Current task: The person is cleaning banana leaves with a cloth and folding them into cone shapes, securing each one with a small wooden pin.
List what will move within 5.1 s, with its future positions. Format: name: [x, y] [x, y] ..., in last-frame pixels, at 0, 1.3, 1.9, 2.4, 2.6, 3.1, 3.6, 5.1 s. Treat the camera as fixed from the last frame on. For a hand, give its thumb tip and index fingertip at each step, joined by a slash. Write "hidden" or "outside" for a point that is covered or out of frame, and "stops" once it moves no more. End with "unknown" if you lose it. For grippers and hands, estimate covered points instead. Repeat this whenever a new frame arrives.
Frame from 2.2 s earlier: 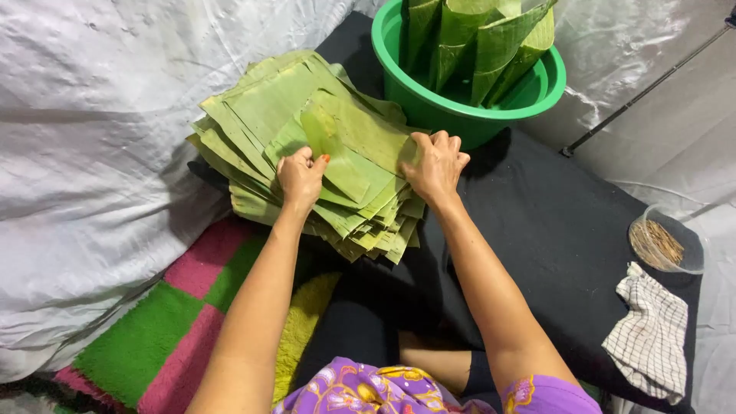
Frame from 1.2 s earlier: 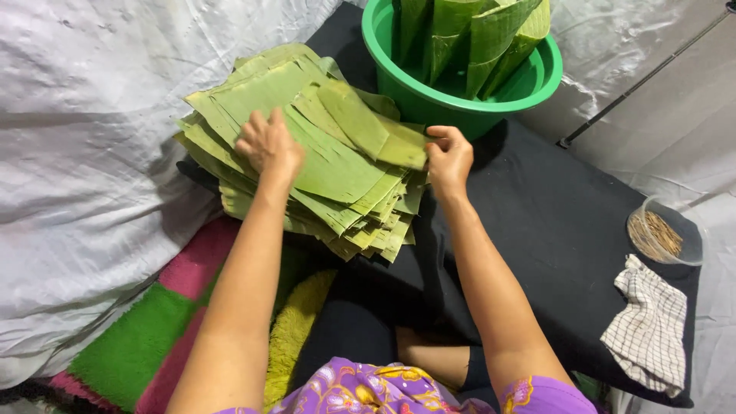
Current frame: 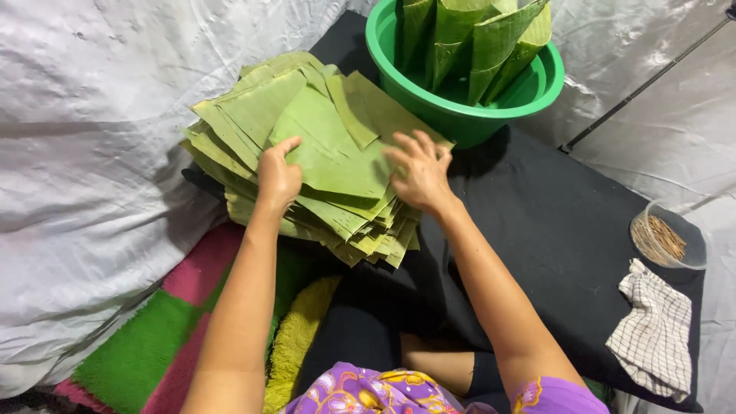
bright green banana leaf sheet: [329, 147] [323, 182] [336, 164] [377, 173] [405, 178] [468, 208] [515, 234] [562, 270]
left hand: [293, 170]/[301, 140] [276, 178]/[275, 151] [286, 153]/[285, 123] [321, 163]/[329, 137] [347, 168]/[358, 142] [407, 192]/[424, 172] [463, 213]/[481, 199] [517, 252]/[540, 233]
right hand: [393, 177]/[385, 155] [385, 212]/[373, 203] [392, 185]/[395, 167] [436, 193]/[442, 179] [463, 200]/[469, 188] [523, 234]/[530, 224] [571, 264]/[580, 256] [614, 304]/[634, 291]

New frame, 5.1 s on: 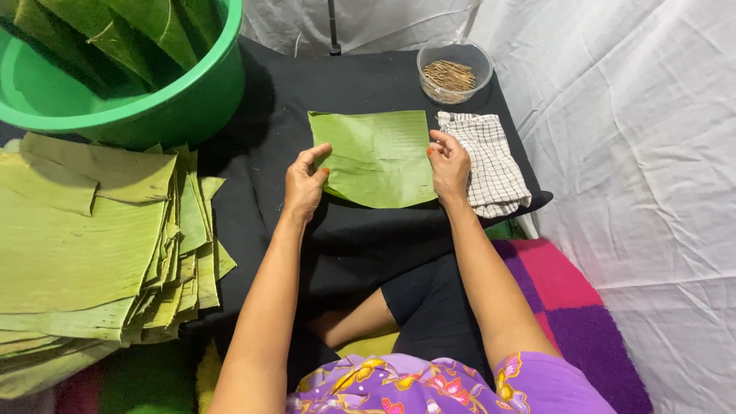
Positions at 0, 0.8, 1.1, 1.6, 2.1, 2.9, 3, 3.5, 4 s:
bright green banana leaf sheet: [375, 159] [371, 158] [369, 161] [367, 168] [368, 168] [365, 179] [364, 179] [364, 176] [360, 129]
left hand: [327, 176]/[329, 145] [321, 162]/[318, 145] [317, 156]/[317, 139] [309, 150]/[311, 134] [306, 144]/[310, 133] [281, 135]/[288, 139] [281, 135]/[289, 143] [289, 134]/[299, 130] [313, 161]/[304, 137]
right hand: [428, 153]/[432, 132] [426, 151]/[426, 135] [423, 152]/[421, 139] [416, 154]/[416, 147] [421, 149]/[420, 146] [415, 154]/[414, 152] [414, 154]/[413, 151] [414, 157]/[415, 153] [416, 148]/[418, 146]

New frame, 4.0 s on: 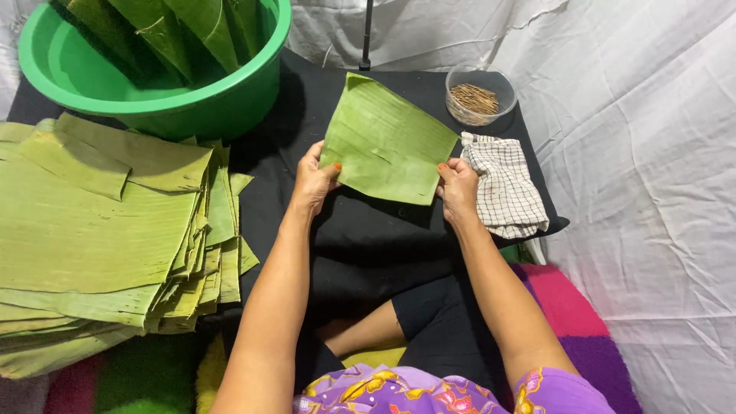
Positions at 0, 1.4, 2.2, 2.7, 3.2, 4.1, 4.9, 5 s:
bright green banana leaf sheet: [388, 141] [383, 168] [390, 168] [390, 170] [387, 168] [382, 178] [385, 172] [385, 173]
left hand: [339, 168]/[332, 143] [334, 162]/[340, 150] [341, 165]/[345, 150] [344, 173]/[347, 148] [340, 168]/[349, 146] [346, 173]/[362, 147] [349, 164]/[349, 145] [348, 167]/[349, 144]
right hand: [439, 165]/[441, 163] [425, 157]/[430, 153] [434, 151]/[437, 144] [432, 155]/[435, 148] [432, 150]/[435, 146] [385, 163]/[387, 157] [409, 151]/[422, 129] [416, 147]/[440, 133]

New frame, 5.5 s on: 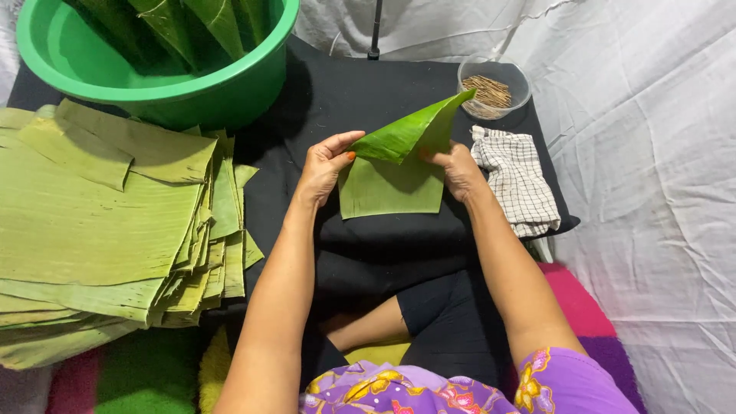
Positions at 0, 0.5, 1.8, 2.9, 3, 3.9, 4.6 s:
bright green banana leaf sheet: [399, 159] [410, 174] [422, 139] [413, 155] [417, 159] [414, 175] [424, 182]
left hand: [357, 158]/[363, 132] [351, 164]/[363, 150] [365, 162]/[366, 142] [362, 165]/[366, 136] [367, 173]/[371, 138] [396, 218]/[405, 183] [387, 237]/[402, 220]
right hand: [421, 154]/[426, 137] [433, 154]/[420, 146] [428, 156]/[427, 129] [437, 178]/[429, 144] [434, 172]/[428, 135] [414, 146]/[394, 132] [426, 143]/[413, 147]

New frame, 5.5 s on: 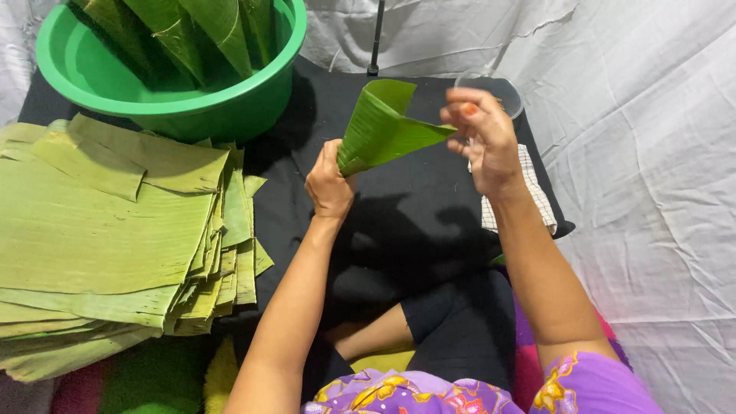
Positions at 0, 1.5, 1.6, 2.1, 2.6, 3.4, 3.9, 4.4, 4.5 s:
bright green banana leaf sheet: [383, 131] [414, 161] [416, 161] [383, 116] [400, 135] [388, 123] [390, 121] [379, 119] [377, 120]
left hand: [349, 162]/[347, 146] [355, 157]/[368, 154] [360, 162]/[372, 161] [401, 192]/[395, 190] [406, 214]/[407, 201] [388, 135]/[379, 133] [399, 130]/[388, 131] [388, 134]/[379, 129] [387, 132]/[379, 124]
right hand: [468, 104]/[452, 90] [444, 156]/[435, 142] [443, 155]/[431, 142] [469, 134]/[467, 86] [400, 164]/[406, 124] [381, 187]/[391, 153] [373, 182]/[388, 153] [380, 176]/[396, 157] [380, 174]/[395, 157]

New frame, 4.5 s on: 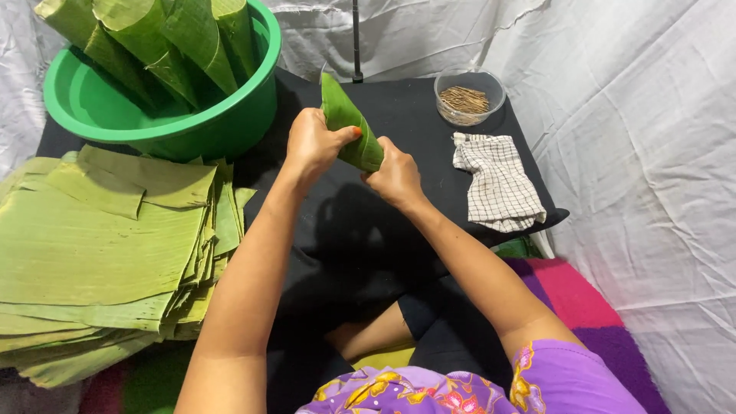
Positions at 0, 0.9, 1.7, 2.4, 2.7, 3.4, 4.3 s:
bright green banana leaf sheet: [350, 124] [358, 116] [411, 88] stops
left hand: [358, 134]/[351, 128] [369, 146]/[359, 138] [423, 114]/[420, 112] [412, 109]/[412, 102] [405, 109]/[405, 99] stops
right hand: [360, 175]/[373, 158] [355, 175]/[366, 170] [411, 132]/[411, 126] [417, 137]/[416, 136] [467, 93]/[461, 89] [456, 110]/[456, 108] [448, 105]/[451, 104]

